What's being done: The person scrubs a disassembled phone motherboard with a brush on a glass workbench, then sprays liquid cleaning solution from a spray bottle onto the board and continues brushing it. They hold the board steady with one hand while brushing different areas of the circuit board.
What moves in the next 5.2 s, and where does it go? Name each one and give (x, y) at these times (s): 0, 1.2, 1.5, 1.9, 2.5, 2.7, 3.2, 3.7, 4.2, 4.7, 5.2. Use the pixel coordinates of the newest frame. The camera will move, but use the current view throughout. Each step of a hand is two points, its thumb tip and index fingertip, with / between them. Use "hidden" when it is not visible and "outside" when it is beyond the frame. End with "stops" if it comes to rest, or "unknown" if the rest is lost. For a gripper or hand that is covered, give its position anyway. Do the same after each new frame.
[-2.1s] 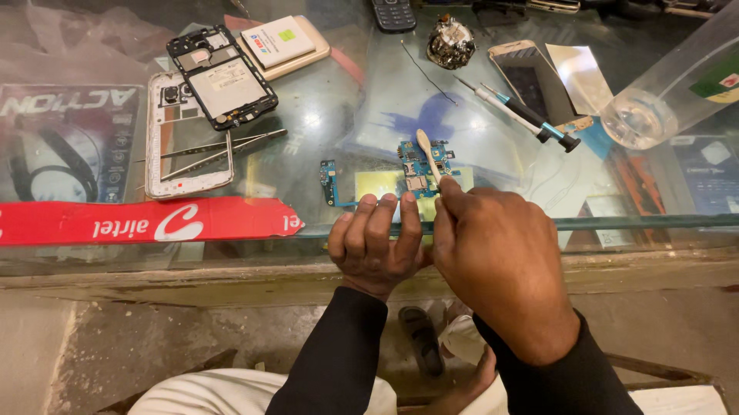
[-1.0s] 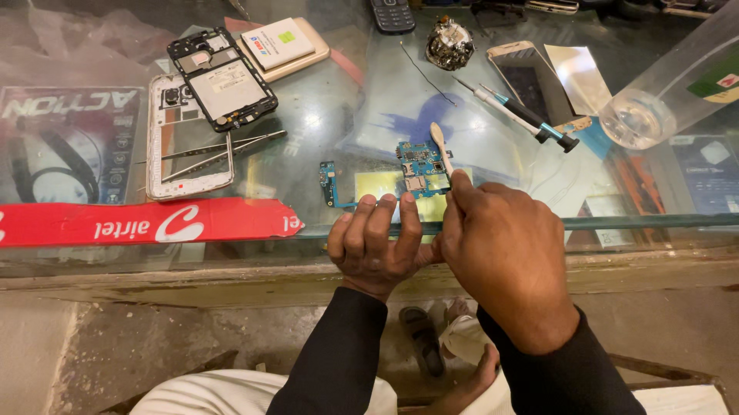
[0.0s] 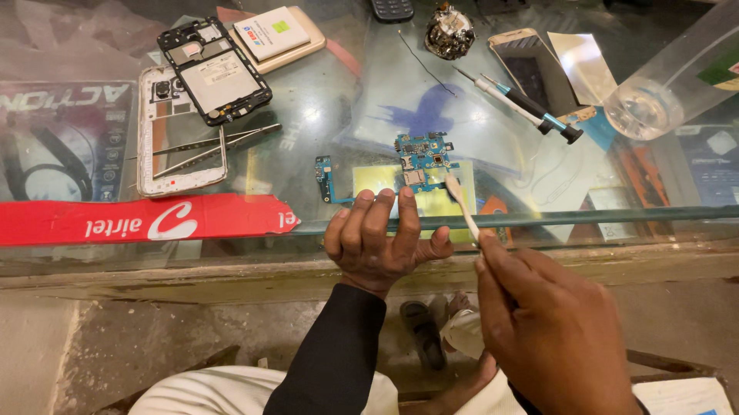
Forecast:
cream toothbrush: (465, 211) (438, 198) (425, 189) (416, 166) (422, 167) (434, 224) (427, 196) (432, 178) (431, 160) (443, 157) (448, 159)
left hand: (444, 228)/(407, 192) (443, 227)/(404, 188) (430, 220)/(405, 189) (417, 211)/(407, 188) (423, 214)/(409, 188) (445, 225)/(409, 190) (435, 219)/(407, 192) (435, 216)/(407, 190) (430, 215)/(407, 188) (448, 223)/(406, 189) (444, 225)/(405, 189)
right hand: (479, 268)/(476, 239) (454, 254)/(450, 222) (436, 249)/(434, 211) (422, 210)/(424, 183) (428, 219)/(430, 191) (451, 290)/(445, 248) (444, 267)/(442, 223) (442, 232)/(444, 207) (438, 210)/(441, 185) (452, 204)/(451, 180) (459, 196)/(462, 196)

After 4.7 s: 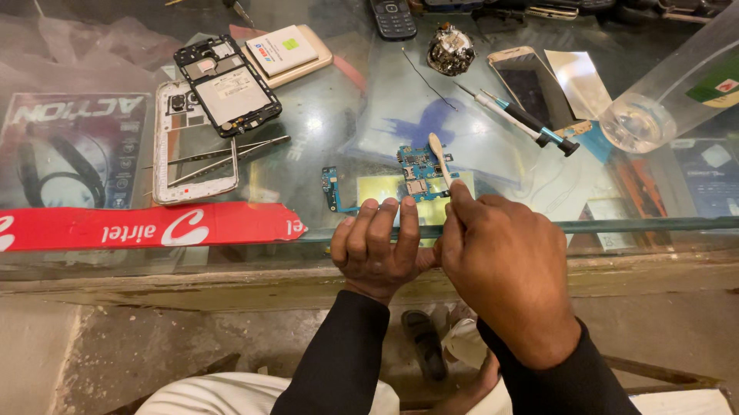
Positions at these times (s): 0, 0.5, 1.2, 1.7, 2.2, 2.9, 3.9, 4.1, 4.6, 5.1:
cream toothbrush: (445, 168) (449, 170) (460, 169) (449, 164) (418, 182) (433, 184) (466, 200) (447, 220) (442, 229) (491, 214)
left hand: (449, 232)/(408, 198) (446, 234)/(408, 199) (446, 236)/(408, 199) (434, 229)/(406, 199) (429, 224)/(409, 199) (442, 230)/(409, 200) (446, 239)/(407, 201) stops
right hand: (453, 213)/(452, 191) (460, 206)/(463, 206) (469, 216)/(469, 190) (456, 209)/(458, 194) (433, 217)/(432, 191) (454, 231)/(447, 205) (475, 254)/(473, 232) (468, 270)/(466, 241) (465, 282)/(463, 249) (492, 266)/(494, 242)

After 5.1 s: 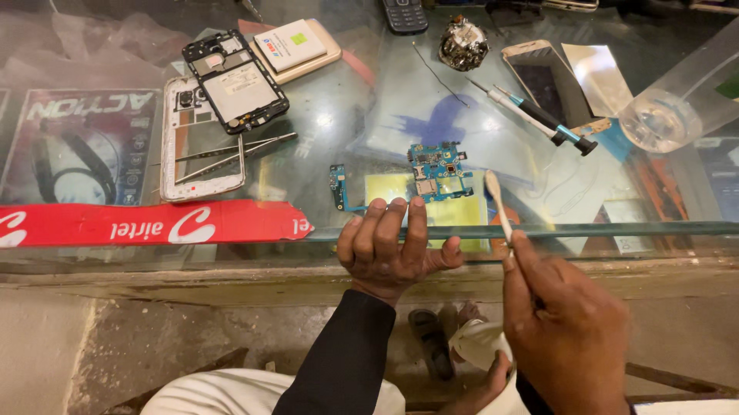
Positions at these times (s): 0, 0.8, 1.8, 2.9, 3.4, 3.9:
cream toothbrush: (502, 213) (476, 200) (463, 167) (478, 196) (463, 211) (468, 200)
left hand: (454, 237)/(415, 198) (456, 240)/(415, 201) (454, 240)/(416, 200) (455, 240)/(415, 200) (455, 241)/(413, 202) (395, 249)/(365, 211)
right hand: (503, 267)/(505, 243) (487, 253)/(487, 228) (473, 218)/(468, 194) (488, 247)/(484, 221) (479, 263)/(477, 231) (490, 256)/(485, 229)

